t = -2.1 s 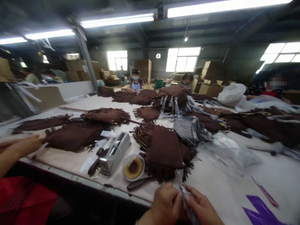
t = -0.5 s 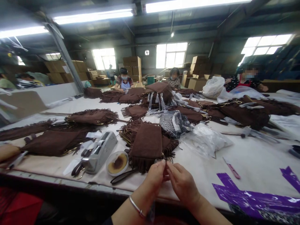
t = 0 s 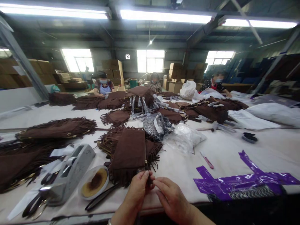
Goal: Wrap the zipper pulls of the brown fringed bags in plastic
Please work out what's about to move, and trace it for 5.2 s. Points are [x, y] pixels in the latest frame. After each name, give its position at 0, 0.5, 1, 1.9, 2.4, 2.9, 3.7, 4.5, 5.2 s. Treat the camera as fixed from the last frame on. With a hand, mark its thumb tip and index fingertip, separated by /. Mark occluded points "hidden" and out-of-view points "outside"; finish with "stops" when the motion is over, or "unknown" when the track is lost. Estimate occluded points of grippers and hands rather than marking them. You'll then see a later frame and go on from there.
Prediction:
small clear plastic bag: hidden hidden [180, 135] [155, 181] [155, 182] [155, 189] [153, 184] [157, 186] [156, 202]
right hand: [159, 192]/[151, 183] [174, 149]/[171, 150] [179, 143]/[178, 145] [159, 173]/[158, 178] [159, 182]/[161, 191] [160, 191]/[163, 200] [157, 184]/[156, 189] [152, 170]/[154, 174] [157, 188]/[160, 192]

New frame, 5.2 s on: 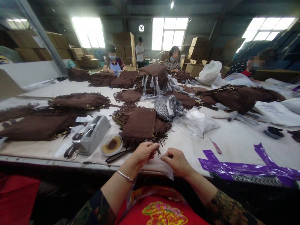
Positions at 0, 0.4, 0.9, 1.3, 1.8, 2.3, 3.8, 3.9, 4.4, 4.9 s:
brown fringed bag: [140, 126] [140, 125] [140, 125] [140, 125] [139, 125] [139, 126] [153, 126] [164, 124] [170, 133] [169, 132]
small clear plastic bag: [162, 166] [161, 165] [162, 165] [162, 164] [160, 158] [151, 146] [168, 158] [166, 156] [147, 153] [151, 153]
long clear plastic strap sleeve: hidden hidden hidden hidden hidden hidden hidden [129, 117] [138, 120] [138, 120]
right hand: [163, 157]/[166, 160] [160, 158]/[163, 161] [161, 157]/[163, 159] [159, 157]/[160, 158] [156, 146]/[156, 148] [157, 139]/[153, 133] [169, 145]/[170, 150] [172, 144]/[172, 148] [150, 138]/[151, 142] [152, 145]/[153, 148]

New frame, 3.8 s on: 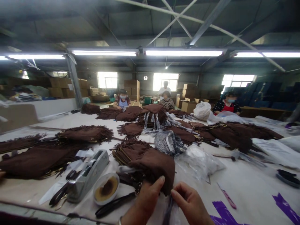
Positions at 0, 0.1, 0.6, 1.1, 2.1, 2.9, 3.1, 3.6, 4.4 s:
brown fringed bag: [155, 166] [165, 164] [172, 174] [171, 173] [171, 173] [170, 168] [171, 168] [174, 172] [171, 169]
small clear plastic bag: [172, 209] [169, 206] [148, 201] [153, 201] [149, 195] [154, 187] [153, 188] [152, 195] [149, 194]
long clear plastic strap sleeve: hidden [132, 154] [139, 157] stops
right hand: [171, 190]/[174, 198] [175, 189]/[175, 195] [152, 180]/[153, 185] [154, 189]/[155, 194] [154, 189]/[152, 192] [157, 183]/[156, 181] [159, 195]/[154, 186] [157, 189]/[154, 191] [155, 193]/[156, 194]

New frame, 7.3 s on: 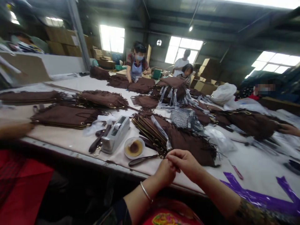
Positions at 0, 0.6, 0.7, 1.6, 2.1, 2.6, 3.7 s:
brown fringed bag: [191, 146] [196, 147] stops
right hand: [167, 158]/[167, 163] [176, 160]/[181, 166] [176, 160]/[181, 166] [180, 165]/[180, 169] [179, 162]/[177, 167] [187, 160]/[184, 161] [178, 164]/[180, 169]

